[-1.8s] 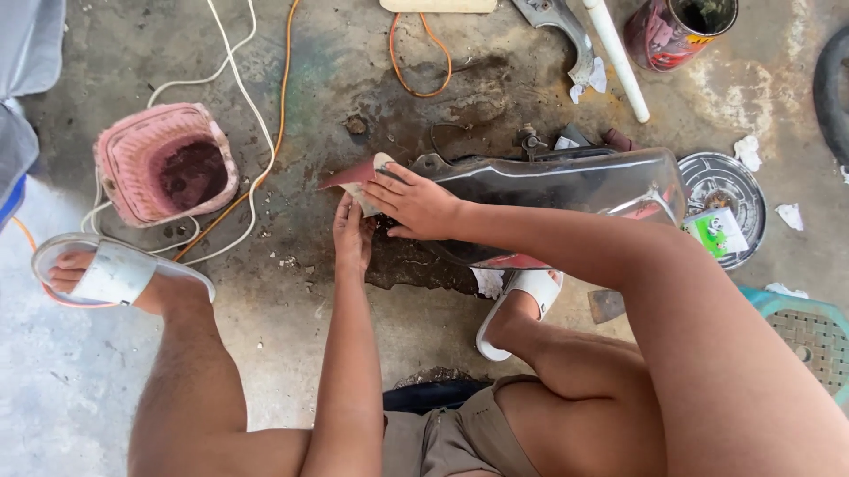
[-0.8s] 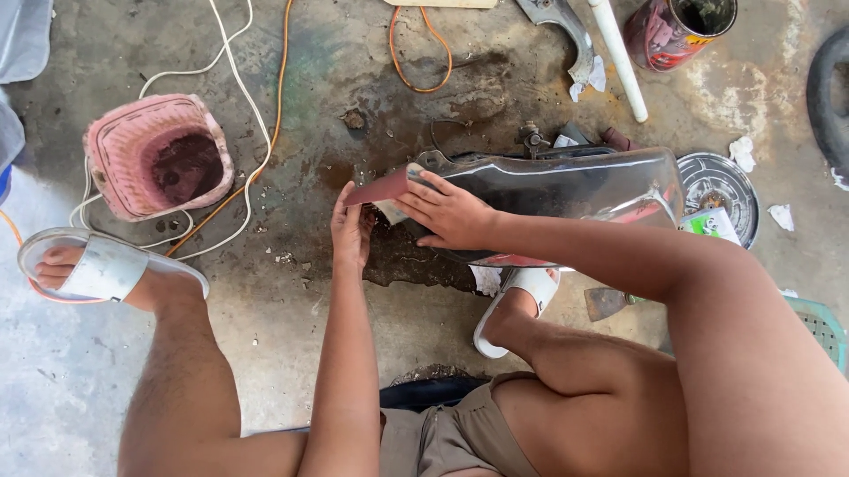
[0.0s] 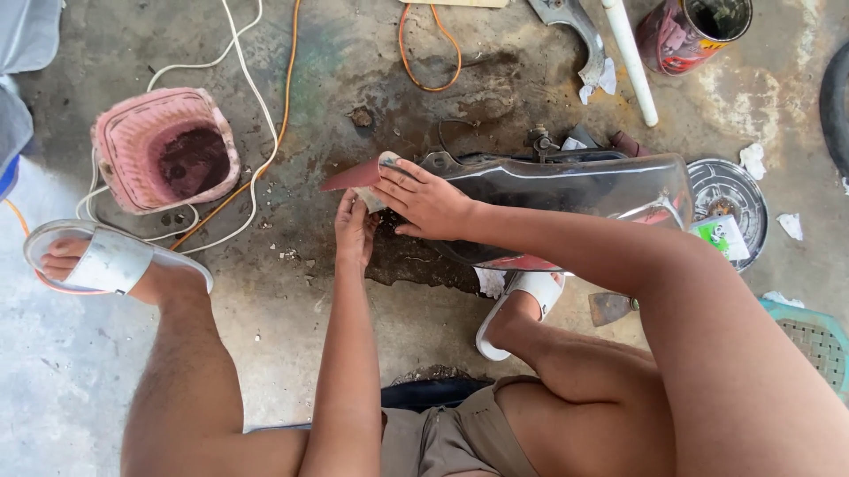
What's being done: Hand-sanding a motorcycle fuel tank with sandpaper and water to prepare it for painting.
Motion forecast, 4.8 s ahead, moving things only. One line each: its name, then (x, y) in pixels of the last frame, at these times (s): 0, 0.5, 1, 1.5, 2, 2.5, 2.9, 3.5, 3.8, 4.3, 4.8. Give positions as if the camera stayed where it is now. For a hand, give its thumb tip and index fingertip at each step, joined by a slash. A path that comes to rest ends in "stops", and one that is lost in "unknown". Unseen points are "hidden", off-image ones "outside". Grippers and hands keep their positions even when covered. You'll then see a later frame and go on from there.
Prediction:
red-brown sandpaper sheet: (365, 179) (374, 184) (393, 193) (401, 192) (398, 192) (396, 195) (390, 192) (455, 194) (417, 183) (421, 164) (409, 161)
left hand: (362, 198)/(358, 187) (364, 199)/(358, 188) (365, 198)/(359, 186) (363, 196)/(358, 184) (363, 194)/(358, 185) (359, 195)/(353, 185) (370, 197)/(358, 184) (379, 189)/(367, 178) stops
right hand: (398, 233)/(373, 189) (408, 239)/(385, 195) (426, 242)/(404, 202) (434, 239)/(407, 200) (434, 238)/(408, 201) (434, 238)/(406, 203) (426, 237)/(405, 202) (446, 213)/(449, 195) (412, 205)/(390, 183) (428, 196)/(399, 172) (418, 190)/(392, 163)

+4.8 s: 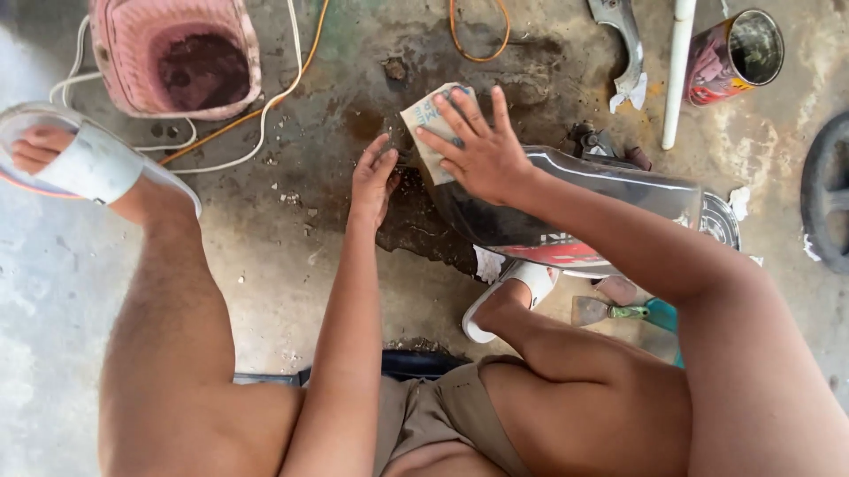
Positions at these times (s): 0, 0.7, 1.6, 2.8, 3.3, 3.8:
red-brown sandpaper sheet: (442, 130) (416, 121) (417, 133) (436, 184) stops
right hand: (442, 164)/(422, 126) (419, 157)/(400, 117) (422, 168)/(398, 138) (449, 232)/(423, 187) (447, 236)/(419, 187) (443, 233)/(417, 185)

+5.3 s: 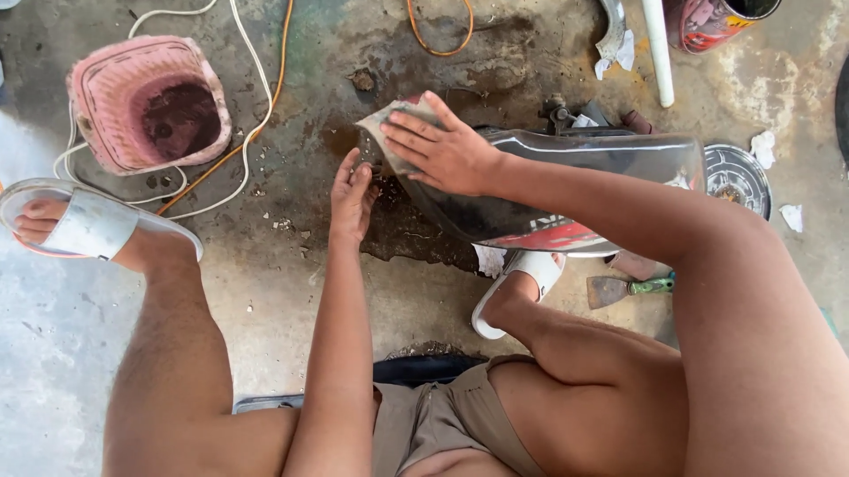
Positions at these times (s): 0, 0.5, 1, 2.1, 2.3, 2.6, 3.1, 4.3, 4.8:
red-brown sandpaper sheet: (401, 134) (386, 147) (383, 150) (399, 176) (385, 174) (375, 169) (364, 165) (375, 164) (396, 166)
left hand: (366, 170)/(355, 151) (365, 168)/(353, 152) (364, 170)/(351, 153) (360, 169)/(350, 153) (359, 168)/(347, 151) (324, 162)/(346, 149) (336, 166)/(345, 152) (355, 173)/(352, 154) (360, 175)/(356, 158)
right hand: (407, 176)/(385, 140) (411, 186)/(388, 159) (389, 188)/(370, 159) (407, 212)/(393, 189) (399, 210)/(382, 185) (389, 207)/(373, 180) (377, 203)/(365, 178) (382, 197)/(373, 174) (409, 199)/(396, 178)

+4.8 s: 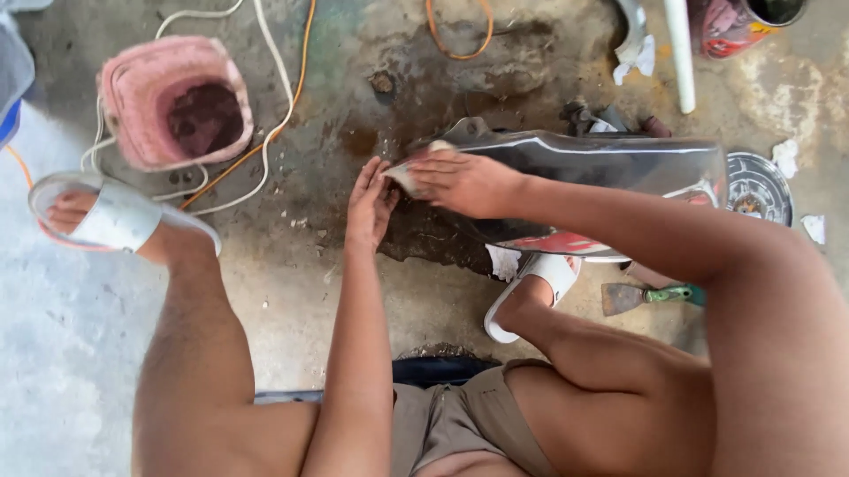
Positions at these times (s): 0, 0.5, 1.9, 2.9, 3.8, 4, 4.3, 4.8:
red-brown sandpaper sheet: (417, 170) (426, 171) (408, 171) (469, 185) (496, 162) (631, 99) (769, 119) (783, 143)
left hand: (380, 176)/(376, 159) (386, 178)/(384, 163) (384, 181)/(383, 161) (380, 176)/(376, 156) (388, 166)/(381, 145) (383, 172)/(385, 157) (363, 171)/(376, 160) (357, 150)/(378, 143)
right hand: (428, 202)/(416, 181) (438, 204)/(427, 183) (418, 206)/(409, 185) (482, 214)/(463, 195) (498, 199)/(484, 177) (608, 155)/(606, 118) (741, 147)/(742, 137) (757, 161)/(755, 160)

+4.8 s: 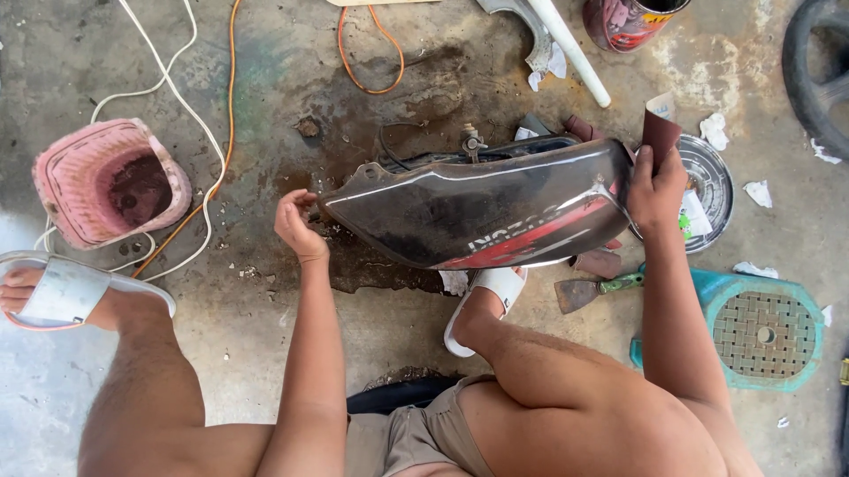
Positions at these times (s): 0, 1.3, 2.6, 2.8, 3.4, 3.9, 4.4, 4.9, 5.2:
red-brown sandpaper sheet: (661, 130) (528, 184) (601, 215) (628, 225) (644, 216) (640, 204) (629, 221) (549, 264) (575, 250)
black motorcycle fuel tank: (480, 205) (442, 200) (488, 237) (511, 244) (531, 252) (523, 252) (529, 261) (523, 265) (535, 264)
left hand: (286, 203)/(308, 192) (425, 138)/(427, 121) (519, 187)/(508, 161) (524, 197)/(521, 158) (380, 191)/(371, 179) (369, 246)/(367, 243) (457, 185)/(447, 178) (501, 201)/(500, 178) (472, 211)/(457, 189)
right hand: (643, 149)/(644, 148) (476, 227)/(506, 180) (525, 250)/(568, 203) (547, 249)/(595, 212) (565, 241)/(608, 208) (566, 231)/(599, 200) (544, 238)/(598, 199) (481, 297)/(523, 246) (511, 276)/(553, 234)

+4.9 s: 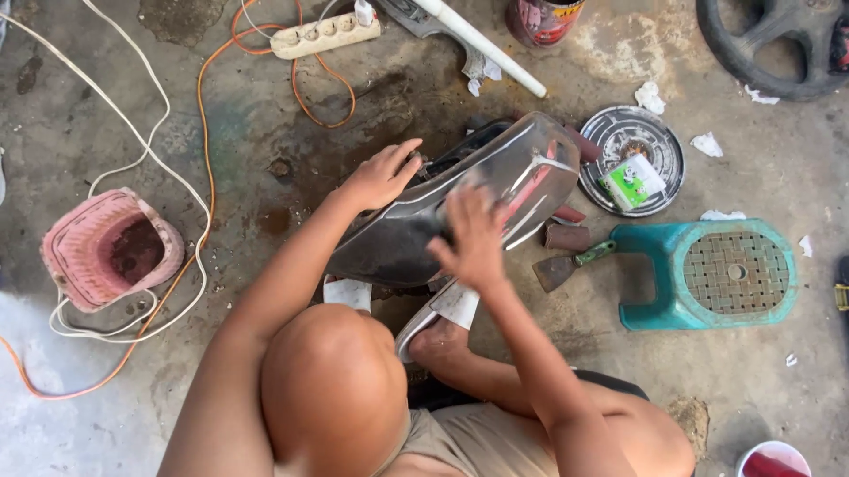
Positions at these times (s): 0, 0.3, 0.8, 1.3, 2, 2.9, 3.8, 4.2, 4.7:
red-brown sandpaper sheet: (474, 201) (491, 184) (500, 167) (456, 186) (546, 131) (501, 164) (548, 140) (541, 137) (498, 155)
left hand: (416, 156)/(419, 142) (390, 168)/(387, 159) (391, 166)/(393, 178) (389, 170)/(394, 182) (391, 170)/(392, 186) (405, 172)/(401, 185) (403, 175)/(397, 188) (399, 172)/(396, 187) (393, 172)/(391, 191)
right hand: (425, 242)/(448, 191) (446, 220)/(470, 175) (444, 200)/(479, 156) (410, 240)/(429, 185) (480, 165)/(521, 123) (447, 217)/(473, 160) (491, 169)/(521, 131) (478, 168)/(516, 124) (454, 207)/(469, 156)

